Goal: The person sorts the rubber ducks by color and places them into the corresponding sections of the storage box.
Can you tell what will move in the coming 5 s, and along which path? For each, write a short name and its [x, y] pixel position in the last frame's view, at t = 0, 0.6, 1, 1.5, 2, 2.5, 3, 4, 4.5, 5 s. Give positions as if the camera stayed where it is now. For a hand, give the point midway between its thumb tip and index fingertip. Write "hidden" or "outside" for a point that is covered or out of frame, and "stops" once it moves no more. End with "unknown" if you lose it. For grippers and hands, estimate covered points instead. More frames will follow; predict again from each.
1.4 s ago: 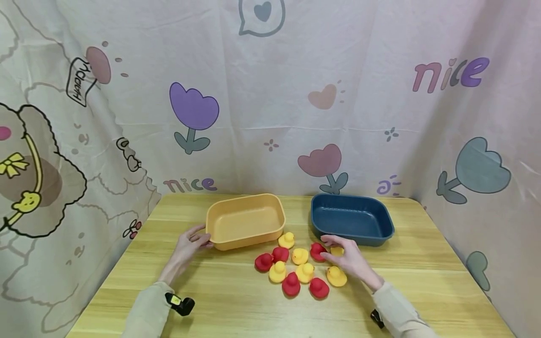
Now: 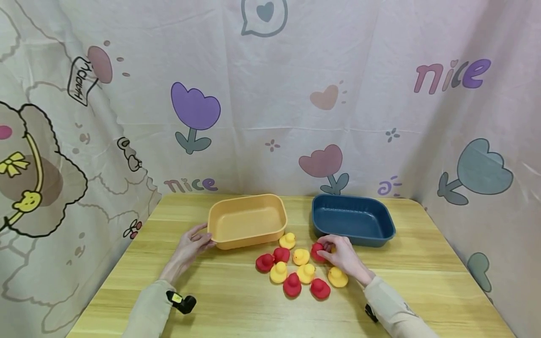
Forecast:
red rubber duck: [319, 253] [306, 234] [286, 219] [261, 208] [244, 209] [239, 215] [234, 220] stops
right hand: [313, 252] [299, 234] [279, 219] [253, 207] [237, 209] [231, 214] [225, 217] [306, 261] [315, 276] [313, 288]

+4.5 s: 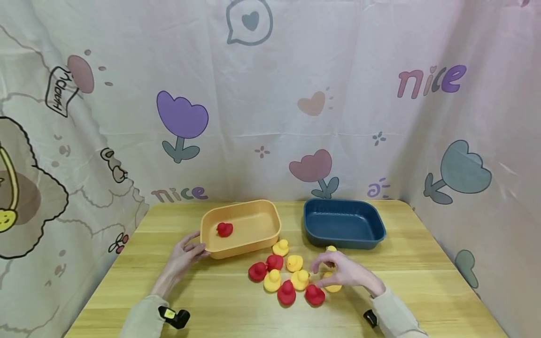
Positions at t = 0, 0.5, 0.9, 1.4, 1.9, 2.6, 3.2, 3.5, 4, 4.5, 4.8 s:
red rubber duck: [314, 295] [315, 295] [315, 295] [314, 294] [314, 293] [307, 277] [298, 253] [289, 241] [273, 229] [256, 222] [248, 221]
right hand: [309, 282] [307, 294] [307, 297] [307, 297] [306, 296] [300, 279] [291, 255] [283, 242] [265, 229] [248, 222] [239, 221]

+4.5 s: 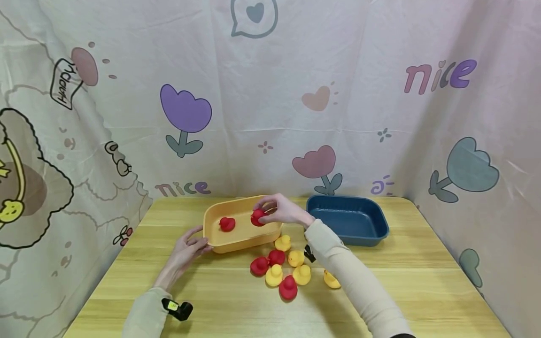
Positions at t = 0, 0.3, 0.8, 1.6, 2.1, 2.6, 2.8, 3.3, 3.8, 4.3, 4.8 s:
red rubber duck: [259, 218] [251, 217] [239, 221] [228, 232] [227, 236] stops
right hand: [250, 218] [241, 217] [229, 221] [218, 234] [217, 239] [217, 236] [221, 231] [257, 245] [280, 271] [281, 284] [282, 289]

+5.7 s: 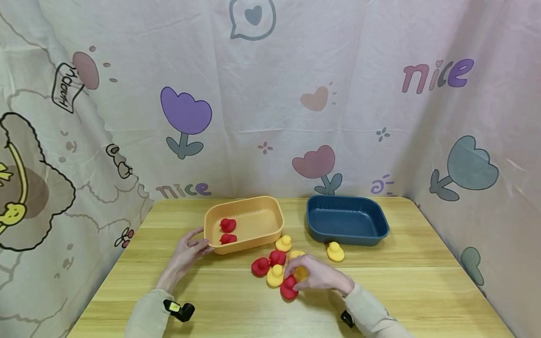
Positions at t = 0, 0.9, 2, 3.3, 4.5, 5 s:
red rubber duck: [289, 288] [288, 286] [281, 258] [257, 220] [245, 222] [244, 224]
right hand: [284, 289] [283, 287] [276, 259] [250, 218] [238, 220] [237, 221]

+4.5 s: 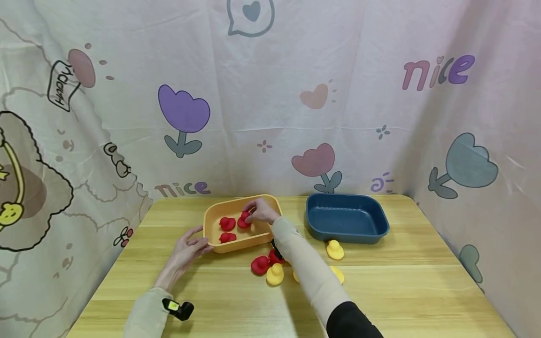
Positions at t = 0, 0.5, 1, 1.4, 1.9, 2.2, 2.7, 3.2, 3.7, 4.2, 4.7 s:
right hand: [238, 218] [237, 220] [243, 218] [264, 235] [275, 250] [273, 252] [272, 254] [270, 257] stops

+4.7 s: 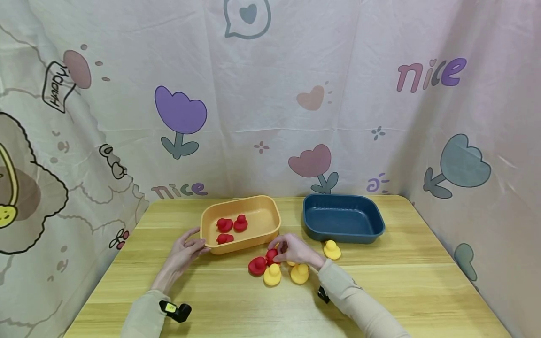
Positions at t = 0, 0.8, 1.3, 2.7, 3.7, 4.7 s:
red rubber duck: [272, 256] [271, 245] [266, 233] [249, 230] stops
right hand: [265, 259] [263, 247] [259, 234] [241, 231] [238, 234] [257, 248]

